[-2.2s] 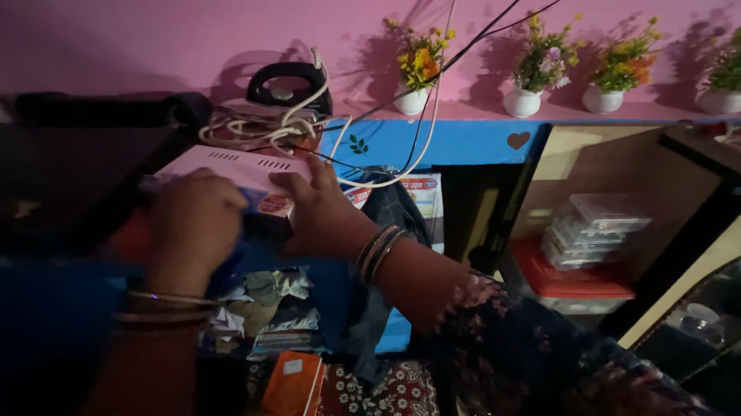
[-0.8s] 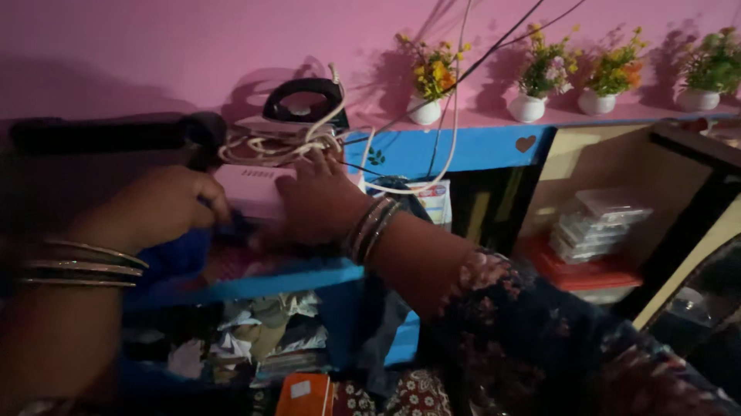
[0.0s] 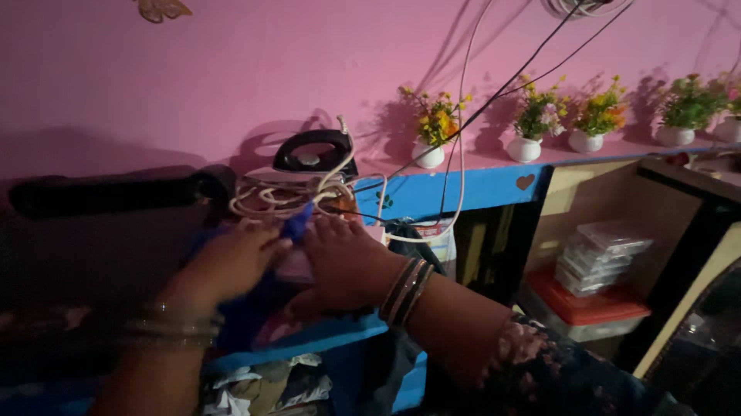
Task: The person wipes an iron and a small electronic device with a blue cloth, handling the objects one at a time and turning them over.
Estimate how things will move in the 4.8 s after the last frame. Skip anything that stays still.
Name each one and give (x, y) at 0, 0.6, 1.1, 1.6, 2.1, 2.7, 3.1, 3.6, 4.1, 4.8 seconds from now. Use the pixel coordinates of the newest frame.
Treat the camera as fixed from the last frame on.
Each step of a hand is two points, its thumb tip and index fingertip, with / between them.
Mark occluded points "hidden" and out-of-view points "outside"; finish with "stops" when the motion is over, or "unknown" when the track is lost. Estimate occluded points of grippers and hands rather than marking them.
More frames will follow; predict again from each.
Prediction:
blue cloth: (255, 277) (261, 263) (230, 250) (252, 237) (221, 261) (250, 241) (249, 257) (263, 215) (252, 243) (305, 251)
white and black set-top box: (299, 257) (301, 255) (309, 251) (313, 253) (315, 253) (318, 257) (306, 255) (330, 253) (333, 258) (316, 260)
left hand: (283, 246)/(279, 226) (271, 238)/(272, 224) (308, 245)/(302, 226) (271, 202)/(265, 208) (265, 254)/(254, 247) (272, 220)/(263, 223) (300, 256)/(298, 252) (277, 216)/(277, 195) (274, 212)/(270, 198) (331, 222)/(318, 221)
right hand: (290, 314)/(310, 223) (287, 307)/(310, 223) (292, 311)/(303, 226) (290, 303)/(314, 227) (290, 302)/(315, 230) (288, 307)/(316, 229) (294, 286)/(314, 208) (321, 298)/(326, 197) (324, 303)/(339, 194) (340, 312)/(380, 209)

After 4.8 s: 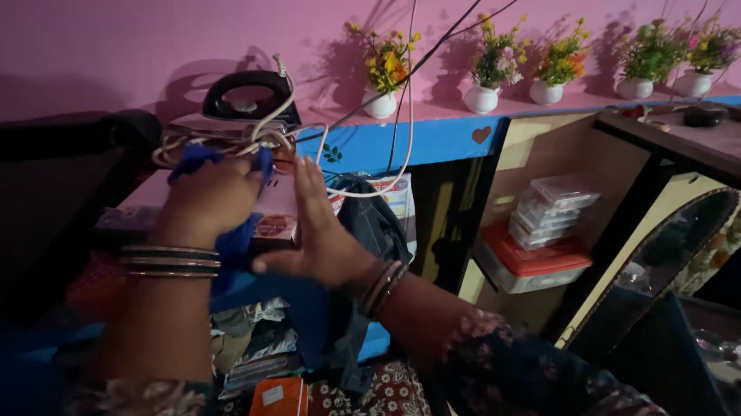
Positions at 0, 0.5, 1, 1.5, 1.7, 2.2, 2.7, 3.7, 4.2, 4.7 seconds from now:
blue cloth: (229, 208) (269, 183) (144, 251) (121, 285) (175, 180) (366, 178) (331, 239) (329, 214) (328, 242) (328, 245)
white and black set-top box: (203, 214) (202, 213) (223, 217) (218, 239) (207, 245) (207, 245) (210, 233) stops
left hand: (256, 176)/(247, 176) (312, 198)/(311, 186) (145, 188)/(130, 192) (108, 212)/(102, 202) (113, 127)/(83, 93) (291, 181)/(301, 149) (292, 206)/(280, 182) stops
right hand: (261, 272)/(301, 160) (269, 281)/(308, 189) (283, 269)/(309, 184) (321, 268)/(310, 192) (289, 265)/(305, 148) (375, 169)/(378, 145) (335, 264)/(332, 233) (324, 212)/(318, 193) (338, 253)/(324, 233) (334, 252)/(326, 235)

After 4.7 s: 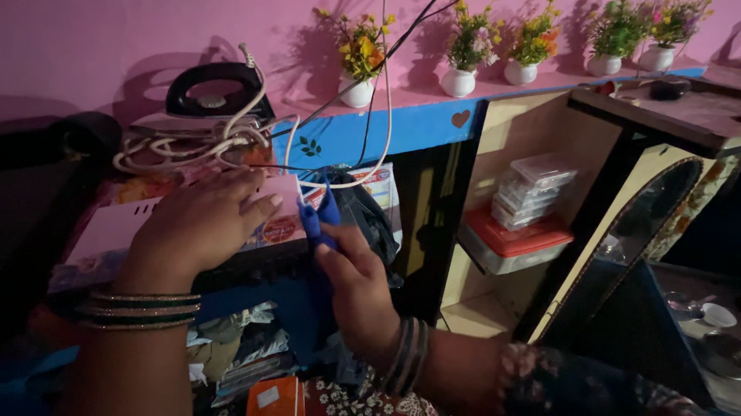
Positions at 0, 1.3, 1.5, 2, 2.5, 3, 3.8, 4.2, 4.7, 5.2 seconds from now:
blue cloth: (317, 243) (303, 207) (311, 235) (314, 224) (241, 245) (148, 267) (72, 271) outside (135, 247) (108, 257)
white and black set-top box: (179, 237) (178, 240) (177, 236) (180, 246) (180, 246) (185, 240) (189, 245) (180, 243) (193, 240) (194, 243)
left hand: (269, 203)/(257, 172) (271, 208)/(261, 172) (271, 205)/(256, 179) (246, 181)/(230, 140) (213, 217)/(200, 173) (122, 261)/(108, 250) (77, 291)/(50, 292) (10, 261)/outside (128, 204)/(123, 215) (111, 224)/(89, 220)
right hand: (324, 250)/(313, 232) (302, 212)/(300, 186) (312, 250)/(307, 215) (323, 175)/(330, 151) (282, 227)/(260, 208) (274, 234)/(251, 218) (274, 233)/(249, 218) (215, 240)/(223, 224) (164, 324)/(163, 217) (173, 312)/(164, 216)

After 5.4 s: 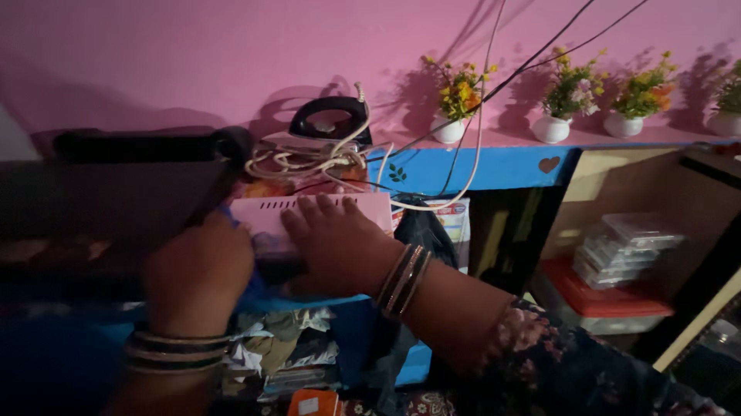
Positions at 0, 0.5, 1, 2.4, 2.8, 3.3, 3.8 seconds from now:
blue cloth: (241, 266) (252, 215) (226, 263) hidden (286, 223) (349, 230) (256, 237)
white and black set-top box: (303, 233) (307, 233) (303, 234) (285, 230) (314, 228) (289, 234) (304, 229)
left hand: (238, 227)/(221, 235) (257, 187)/(242, 191) (229, 233)/(209, 244) (338, 204)/(332, 195) (290, 200)/(287, 193) (361, 219)/(354, 214) (258, 233)/(252, 216)
right hand: (289, 289)/(289, 210) (287, 290)/(292, 210) (285, 291)/(289, 211) (318, 172)/(343, 147) (377, 223)/(369, 192) (380, 226)/(376, 193) (376, 274)/(376, 215)

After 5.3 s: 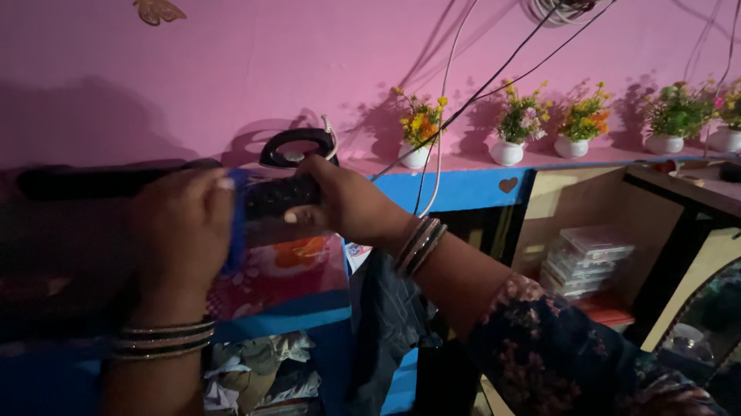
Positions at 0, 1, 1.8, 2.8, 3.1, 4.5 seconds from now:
blue cloth: (234, 220) (189, 219) (225, 220) (258, 232) (258, 228) (262, 204)
white and black set-top box: (261, 206) (249, 203) (260, 203) (289, 208) (290, 209) (235, 207)
left hand: (228, 187)/(221, 175) (207, 234)/(201, 174) (237, 225)/(226, 167) (263, 235)/(264, 182) (260, 234)/(264, 181) (270, 228)/(267, 169)
right hand: (290, 221)/(301, 178) (302, 220)/(309, 176) (304, 221)/(310, 173) outside (451, 372)/(455, 366) (304, 230)/(300, 207)

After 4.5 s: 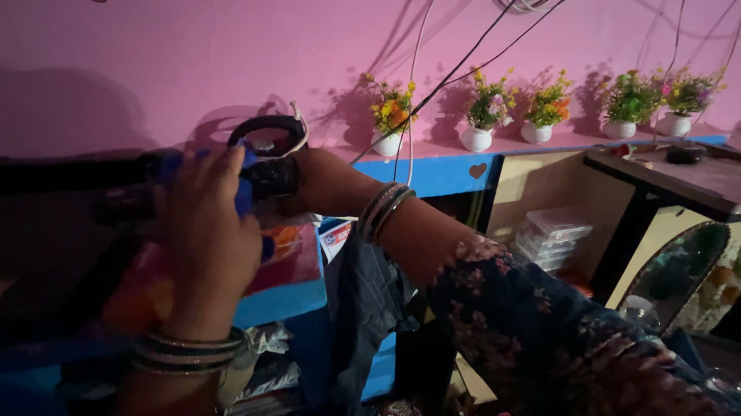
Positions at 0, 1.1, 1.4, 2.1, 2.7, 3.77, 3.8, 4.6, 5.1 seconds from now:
blue cloth: (232, 191) (147, 202) (133, 215) (144, 212) (151, 211) (193, 201) (189, 201) (192, 202) (180, 220)
left hand: (242, 216)/(236, 154) (141, 219)/(132, 166) (217, 221)/(205, 159) (230, 222)/(218, 165) (229, 224)/(223, 164) (279, 203)/(279, 145) (281, 204)/(282, 149) (259, 208)/(238, 155) (247, 232)/(184, 201)
right hand: (278, 217)/(273, 194) (287, 213)/(280, 187) (289, 214)/(280, 186) (289, 214)/(280, 191) (279, 211)/(268, 184) (282, 203)/(271, 178) (279, 202)/(271, 177) (278, 217)/(267, 191) (284, 204)/(274, 182)

